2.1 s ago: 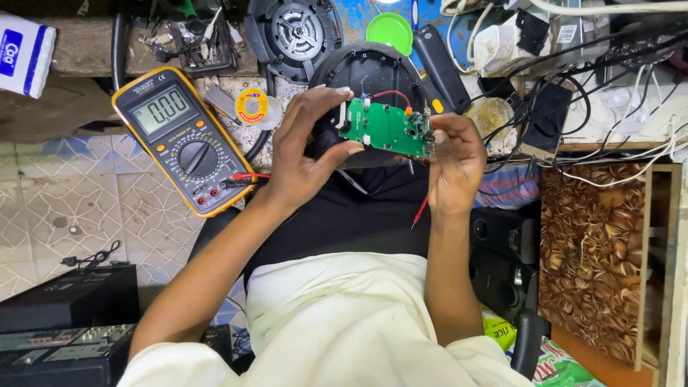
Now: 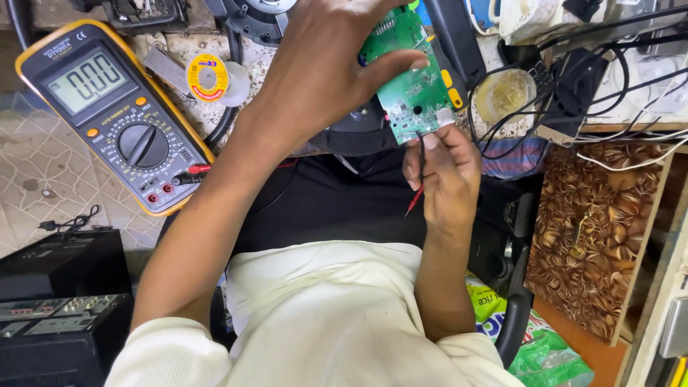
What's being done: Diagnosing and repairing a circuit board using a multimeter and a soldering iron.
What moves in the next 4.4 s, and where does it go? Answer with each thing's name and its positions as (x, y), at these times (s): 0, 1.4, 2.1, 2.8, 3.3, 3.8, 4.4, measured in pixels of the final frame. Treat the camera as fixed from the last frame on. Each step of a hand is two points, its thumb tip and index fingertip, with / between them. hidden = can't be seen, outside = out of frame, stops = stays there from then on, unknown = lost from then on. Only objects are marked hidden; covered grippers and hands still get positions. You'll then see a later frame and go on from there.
green circuit board: (409, 77) (415, 73) (415, 73) (415, 73) (415, 73) (376, 86) (361, 93)
red multimeter probe: (415, 200) (429, 185) (484, 225) (504, 227) (502, 177) (482, 162) (438, 168)
left hand: (424, 59)/outside (398, 303)/(372, 249) (335, 171)/(346, 163) (339, 180)/(346, 174) (464, 170)/(456, 39) (426, 182)/(440, 56) (395, 198)/(406, 68)
right hand: (427, 137)/(421, 149) (421, 183)/(439, 171) (466, 190)/(463, 199) (496, 246)/(465, 200) (479, 133)/(467, 108) (447, 125)/(439, 104) (402, 126)/(415, 103)

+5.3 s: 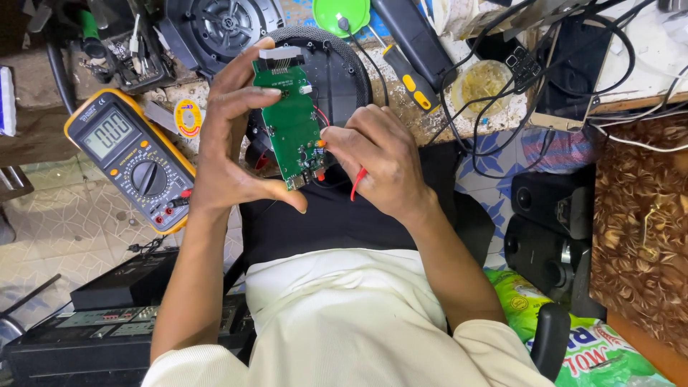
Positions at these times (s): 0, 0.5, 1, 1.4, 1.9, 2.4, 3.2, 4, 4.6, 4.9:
green circuit board: (291, 118) (288, 118) (286, 115) (288, 116) (347, 114) (352, 108) (349, 108) (320, 106) (308, 106) (308, 108)
red multimeter probe: (360, 175) (366, 172) (367, 170) (362, 174) (392, 179) (398, 179) (392, 176) (360, 196) (385, 173) (379, 180)
left hand: (302, 211)/(273, 99) (308, 199)/(266, 95) (298, 178)/(261, 96) (301, 191)/(257, 92) (360, 189)/(357, 84) (363, 189)/(340, 104) (306, 162)/(314, 131) (293, 168)/(273, 139) (288, 165)/(284, 146) (285, 167)/(281, 152)
right hand: (326, 135)/(326, 137) (333, 134)/(331, 128) (325, 132)/(327, 128) (324, 133)/(324, 125) (359, 152)/(350, 145) (363, 153)/(362, 155) (360, 152)/(364, 155) (320, 174)/(305, 152) (432, 178)/(387, 160) (420, 176)/(373, 174)

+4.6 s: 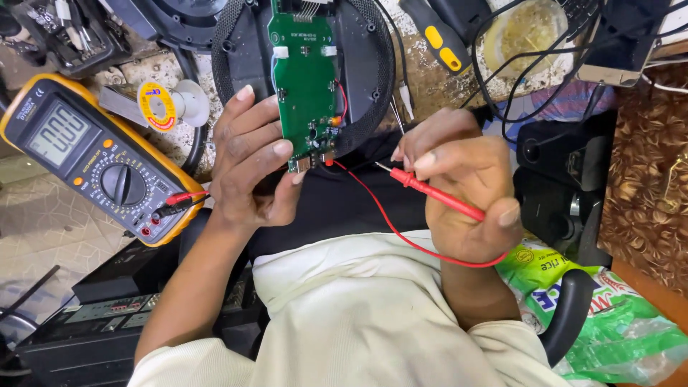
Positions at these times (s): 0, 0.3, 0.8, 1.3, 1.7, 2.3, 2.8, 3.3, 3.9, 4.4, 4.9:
green circuit board: (306, 84) (306, 86) (304, 96) (311, 99) (311, 91) (309, 86) (309, 84) (309, 84) (315, 81) (307, 82) (307, 82)
red multimeter probe: (432, 192) (418, 194) (420, 171) (399, 180) (383, 192) (381, 197) (380, 196) (381, 196) (381, 192) (498, 259) (522, 344)
left hand: (292, 172)/(285, 149) (288, 175)/(282, 157) (292, 197)/(282, 166) (287, 179)/(278, 166) (293, 180)/(279, 166) (302, 180)/(284, 161) (302, 176)/(283, 156) (300, 181)/(283, 156) (282, 176)/(284, 149) (270, 204)/(257, 177) (325, 162)/(327, 151)
right hand: (510, 207)/(429, 169) (484, 198)/(405, 181) (397, 178)/(388, 163) (378, 179)/(383, 167) (365, 186)/(368, 176) (359, 190)/(354, 179) (359, 190)/(353, 176) (361, 190)/(356, 178) (360, 189)/(358, 178) (494, 265)/(498, 252) (568, 374)/(540, 349)

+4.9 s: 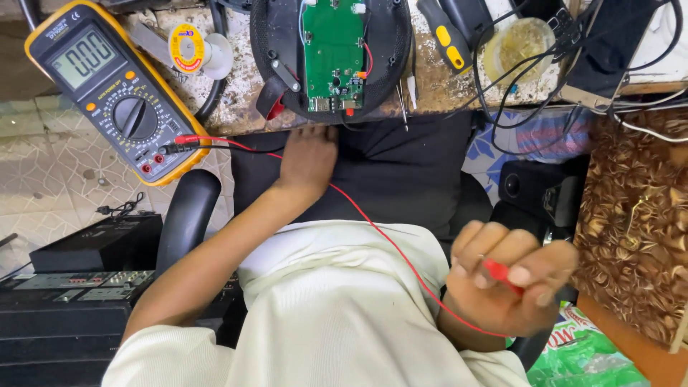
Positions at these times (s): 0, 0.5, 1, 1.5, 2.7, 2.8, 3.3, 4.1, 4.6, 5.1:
red multimeter probe: (501, 273) (372, 242) (416, 359) (379, 252) (425, 143) (426, 137) (428, 131) (393, 144) (385, 147) (380, 145)
grey multimeter probe with black lead: hidden hidden hidden (291, 286) (304, 209) (304, 203) (314, 189) (312, 192) (312, 194) (306, 197)
left hand: (327, 144)/(330, 135) (330, 242)/(333, 250) (362, 216)/(381, 173) (298, 307)/(314, 292) (344, 171)/(334, 164) (346, 162)/(335, 152) (349, 146)/(342, 138) (344, 142)/(344, 134) (340, 142)/(341, 136) (330, 144)/(335, 136)
right hand: (540, 292)/(516, 281) (370, 227)/(341, 181) (349, 353)/(339, 341) (328, 243)/(347, 195) (446, 190)/(409, 131) (408, 149)/(411, 119) (400, 122)/(402, 115) (362, 122)/(369, 119) (356, 120)/(362, 117) (348, 123)/(358, 117)

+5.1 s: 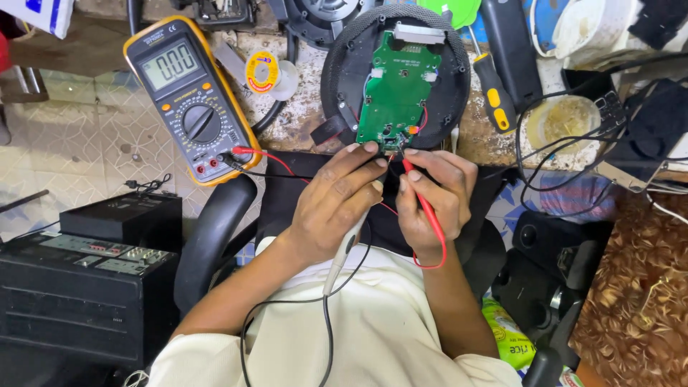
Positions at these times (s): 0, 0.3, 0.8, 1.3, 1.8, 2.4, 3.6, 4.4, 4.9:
red multimeter probe: (424, 200) (422, 199) (420, 198) (416, 199) (415, 200) (418, 200) (433, 211) (430, 208) (439, 201)
grey multimeter probe with black lead: (349, 236) (347, 237) (345, 237) (346, 238) (345, 239) (347, 239) (348, 236) (285, 212) (295, 226)
left hand: (381, 193)/(386, 186) (379, 190)/(385, 186) (378, 188)/(383, 188) (380, 189)/(385, 186) (378, 189)/(385, 186) (381, 193)/(386, 188) (385, 201)/(392, 192) (332, 196)/(332, 180) (345, 204)/(343, 185)
right hand: (398, 174)/(407, 170) (397, 173)/(406, 169) (395, 173)/(405, 169) (394, 170)/(402, 170) (394, 170)/(401, 170) (398, 168)/(403, 169) (414, 177)/(416, 180) (397, 158)/(410, 145) (424, 159)/(432, 139)

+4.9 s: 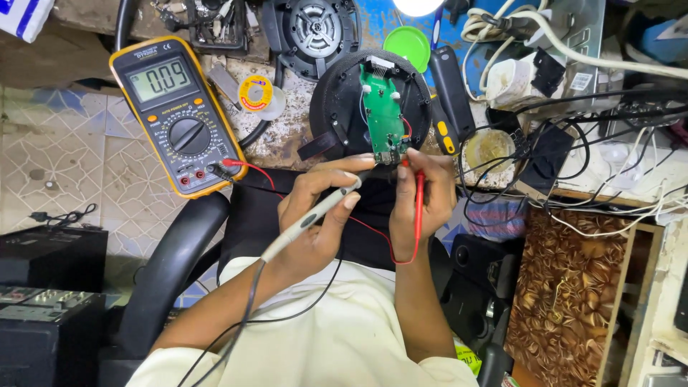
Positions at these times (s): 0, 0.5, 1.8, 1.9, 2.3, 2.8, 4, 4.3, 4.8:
red multimeter probe: (419, 199) (434, 192) (396, 216) (402, 214) (408, 219) (398, 217) (392, 217) (392, 218) (401, 218)
grey multimeter probe with black lead: (314, 215) (283, 183) (299, 195) (300, 200) (305, 203) (311, 211) (317, 218) stops
left hand: (358, 194)/(355, 180) (334, 175)/(334, 163) (341, 186)/(341, 176) (346, 188)/(345, 177) (348, 187)/(347, 179) (349, 189)/(353, 182) stops
right hand: (406, 166)/(411, 150) (420, 151)/(421, 140) (375, 178)/(375, 164) (385, 182)/(380, 162) (414, 207)/(390, 194) (386, 185)/(380, 183) (381, 183)/(377, 180) (381, 183)/(378, 180) (390, 183)/(384, 180)

